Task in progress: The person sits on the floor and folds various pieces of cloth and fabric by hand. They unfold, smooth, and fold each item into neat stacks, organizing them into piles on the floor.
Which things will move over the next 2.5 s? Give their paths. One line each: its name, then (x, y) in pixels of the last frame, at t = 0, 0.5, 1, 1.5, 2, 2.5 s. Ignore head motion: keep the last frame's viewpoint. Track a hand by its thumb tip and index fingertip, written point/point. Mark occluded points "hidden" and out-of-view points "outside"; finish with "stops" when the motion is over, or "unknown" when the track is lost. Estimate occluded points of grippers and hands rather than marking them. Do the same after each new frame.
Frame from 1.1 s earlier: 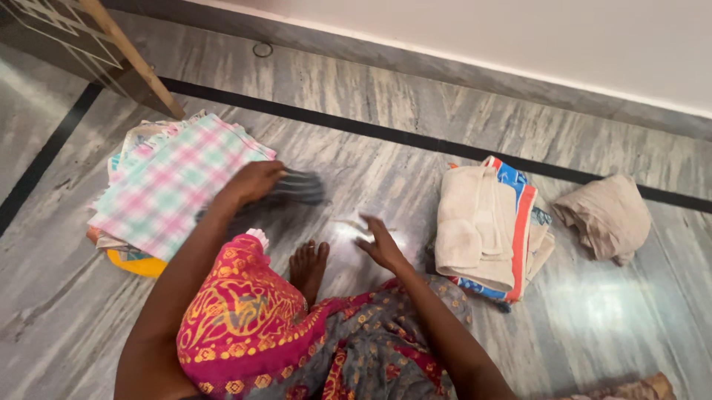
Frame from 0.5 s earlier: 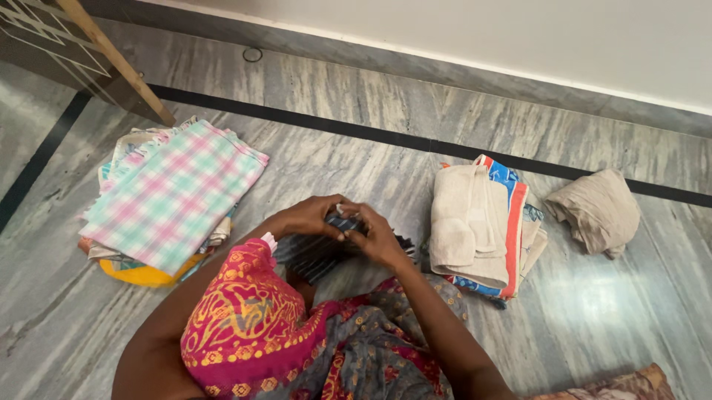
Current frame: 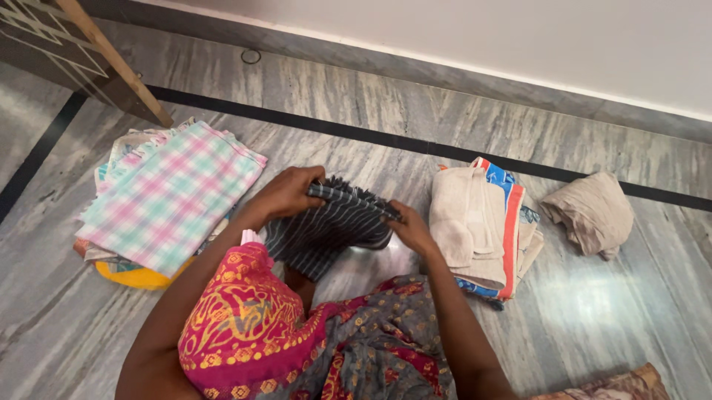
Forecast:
dark striped fringed cloth: (332, 224) (352, 216) (405, 188) (506, 201) (496, 217) (496, 217)
left hand: (321, 204)/(318, 187) (353, 191)/(353, 187) (353, 197)/(359, 190) (301, 199)/(302, 188) (153, 218)/(96, 208) (129, 216)/(100, 219)
right hand: (384, 221)/(381, 214) (363, 218)/(377, 182) (440, 171)/(447, 153) (502, 245)/(496, 230) (379, 251)/(373, 244) (383, 263)/(378, 257)

